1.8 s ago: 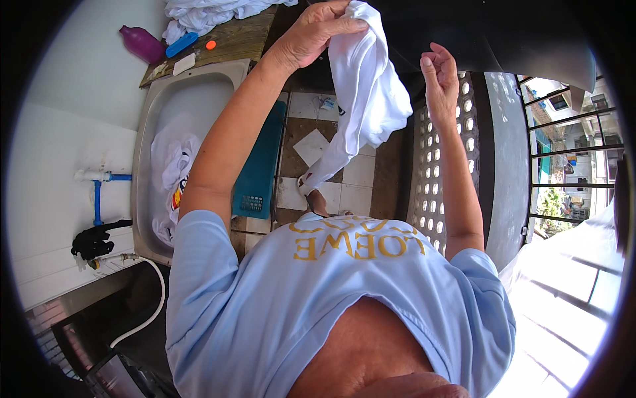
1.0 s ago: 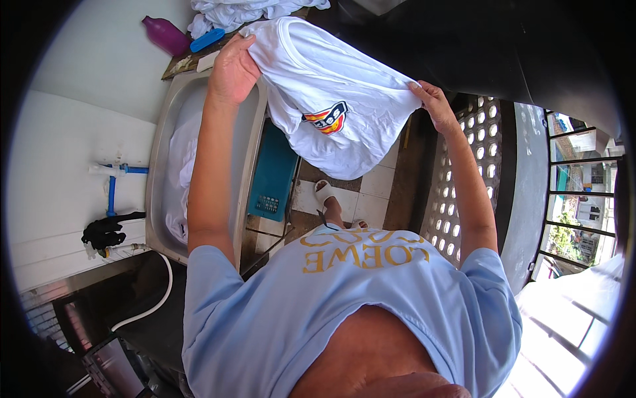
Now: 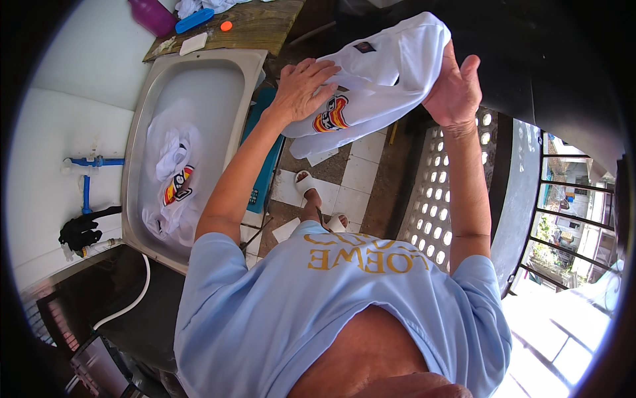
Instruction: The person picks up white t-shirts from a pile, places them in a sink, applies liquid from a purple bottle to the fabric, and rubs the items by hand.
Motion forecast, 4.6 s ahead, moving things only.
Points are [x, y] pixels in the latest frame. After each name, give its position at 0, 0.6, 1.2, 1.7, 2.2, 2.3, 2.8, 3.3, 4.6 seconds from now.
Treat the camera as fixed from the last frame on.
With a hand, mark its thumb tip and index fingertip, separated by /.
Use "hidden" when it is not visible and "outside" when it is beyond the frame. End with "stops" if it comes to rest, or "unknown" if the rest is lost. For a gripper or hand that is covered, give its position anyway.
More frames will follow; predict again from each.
white Dickies logo shirt: [368, 88] [397, 134] [387, 104] [365, 95] [363, 78] [374, 70] [333, 108] [293, 113] [356, 89]
left hand: [335, 88]/[336, 73] [323, 82]/[308, 80] [315, 37]/[319, 36] outside unknown
right hand: [482, 57]/[426, 25] [534, 112]/[487, 79] [535, 85]/[493, 66] [540, 42]/[491, 20] [550, 42]/[498, 14] [557, 81]/[496, 27] [268, 234]/[256, 173] [239, 244]/[227, 192] [484, 24]/[465, 17]

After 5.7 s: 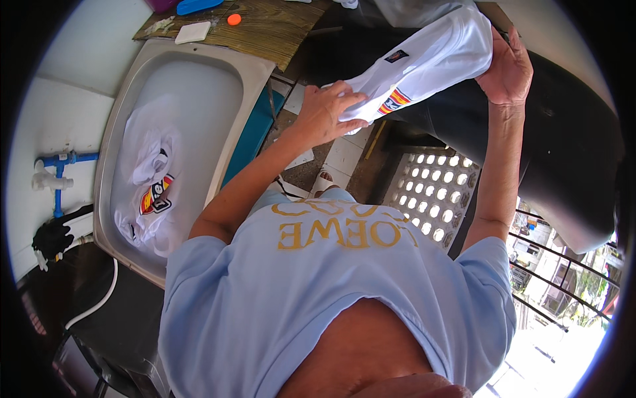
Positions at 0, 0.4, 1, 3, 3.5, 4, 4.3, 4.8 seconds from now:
white Dickies logo shirt: [417, 70] [401, 66] [390, 78] [301, 84] [192, 85] [179, 116] [175, 126] [183, 129]
left hand: [363, 123]/[361, 98] [372, 85]/[366, 75] [344, 84]/[346, 82] [307, 23]/[311, 14] unknown
right hand: [516, 34]/[471, 15] [506, 9]/outside [491, 26]/[455, 11] [358, 50]/[357, 47] [183, 8]/[163, 13] [172, 46]/[165, 39] [164, 106]/[158, 90] [183, 114]/[187, 108]

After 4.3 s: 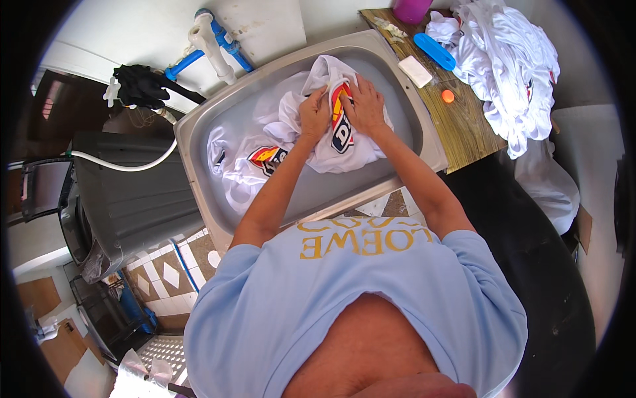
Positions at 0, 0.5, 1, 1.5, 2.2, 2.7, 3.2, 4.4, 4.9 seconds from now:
white Dickies logo shirt: [336, 119] [333, 124] [323, 119] [332, 119] [332, 123] [327, 124] [327, 124] [325, 123] [297, 132]
purple plastic bottle: [411, 9] [411, 9] [411, 9] outside [338, 43] [322, 73] [322, 70] [330, 74] [343, 35]
left hand: [326, 94]/[326, 85] [327, 98]/[327, 96] [322, 94]/[326, 93] [313, 112]/[313, 103] [294, 126]/[293, 105] [285, 121]/[283, 100] [288, 120]/[286, 99] [284, 117]/[281, 100] [207, 152]/[204, 139]
right hand: [343, 96]/[348, 77] [347, 114]/[351, 111] [375, 56]/[375, 45] [400, 2]/outside [355, 58]/[334, 17] [346, 68]/[311, 50] [348, 65]/[311, 48] [357, 72]/[325, 49] [355, 60]/[343, 15]

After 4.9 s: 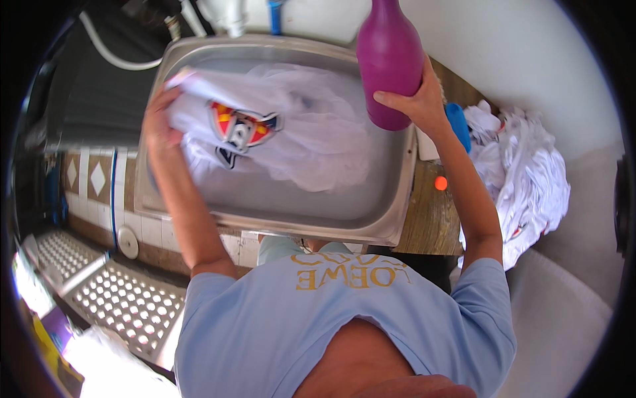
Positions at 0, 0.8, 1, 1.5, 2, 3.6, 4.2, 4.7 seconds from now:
white Dickies logo shirt: [273, 124] [254, 134] [256, 132] [237, 132] [237, 121] [272, 120] stops
purple plastic bottle: [390, 62] [488, 76] stops
white Dickies logo shirt: hidden hidden hidden hidden hidden [540, 327] [405, 394] outside
left hand: [176, 92]/[183, 76] [147, 143]/[133, 129] [217, 121]/[209, 100] [297, 136]/[295, 107] [276, 110]/[279, 99] [542, 278]/[553, 271] [430, 371]/[448, 364] outside/[410, 386]
right hand: [382, 94]/[405, 44] [470, 74]/[504, 83] [426, 97]/[462, 82] [343, 98]/[338, 95] [289, 87]/[287, 78] unknown

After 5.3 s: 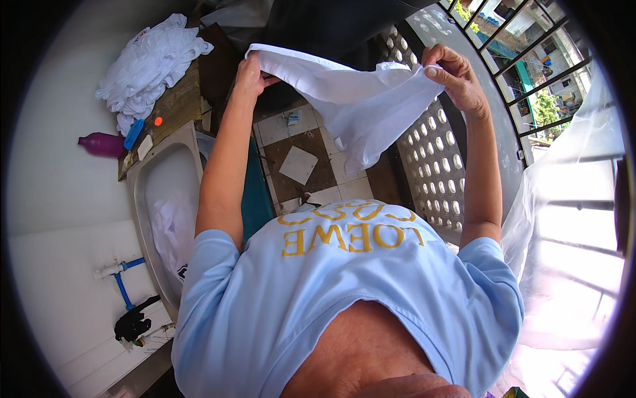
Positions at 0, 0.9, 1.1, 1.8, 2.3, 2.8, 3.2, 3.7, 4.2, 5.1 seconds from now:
white Dickies logo shirt: [358, 104] [273, 90] [278, 97] [308, 72] [290, 74] [290, 80] [306, 84] [307, 74] [346, 115] [417, 120]
left hand: [258, 49]/[269, 51] outside [169, 31]/[176, 22] [175, 37]/[180, 29] [189, 73]/[193, 65] [167, 48]/[161, 54] [190, 73]/[167, 88] [194, 63]/[187, 76] [374, 147]/[360, 135] [304, 174]/[319, 178]
right hand: [428, 71]/[428, 67] [325, 94]/[328, 86] [361, 63]/[357, 59] [423, 32]/[412, 23] [412, 48]/[391, 26] [430, 31]/[422, 32] [416, 16]/[426, 21] [418, 9]/[420, 11] [395, 91]/[392, 96] [446, 113]/[444, 119]

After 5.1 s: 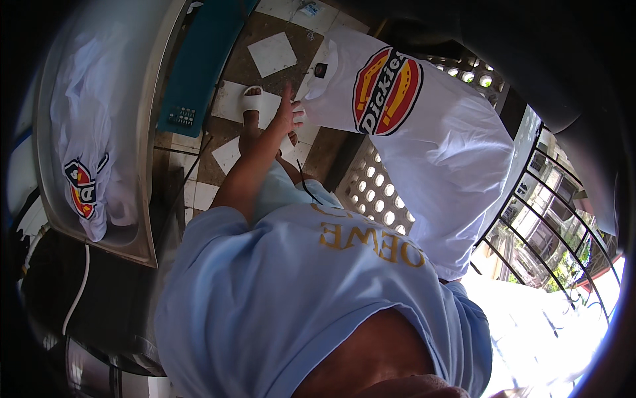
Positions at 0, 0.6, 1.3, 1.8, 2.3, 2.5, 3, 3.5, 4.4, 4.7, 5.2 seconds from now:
white Dickies logo shirt: [432, 139] [411, 146] [405, 126] [373, 84] [393, 81] [390, 82] [341, 86] [336, 84] [471, 147] [491, 153] [503, 123]
left hand: [289, 84]/[294, 93] [308, 86]/[305, 93] [356, 74]/[356, 60] outside [359, 29]/[360, 14] [358, 22]/[362, 8] [213, 23]/[232, 7] [148, 42]/[172, 26] [414, 122]/[424, 112] [451, 84]/[442, 84] [391, 23]/[380, 16]
right hand: [460, 167]/[450, 162] [433, 129]/[420, 123] unknown

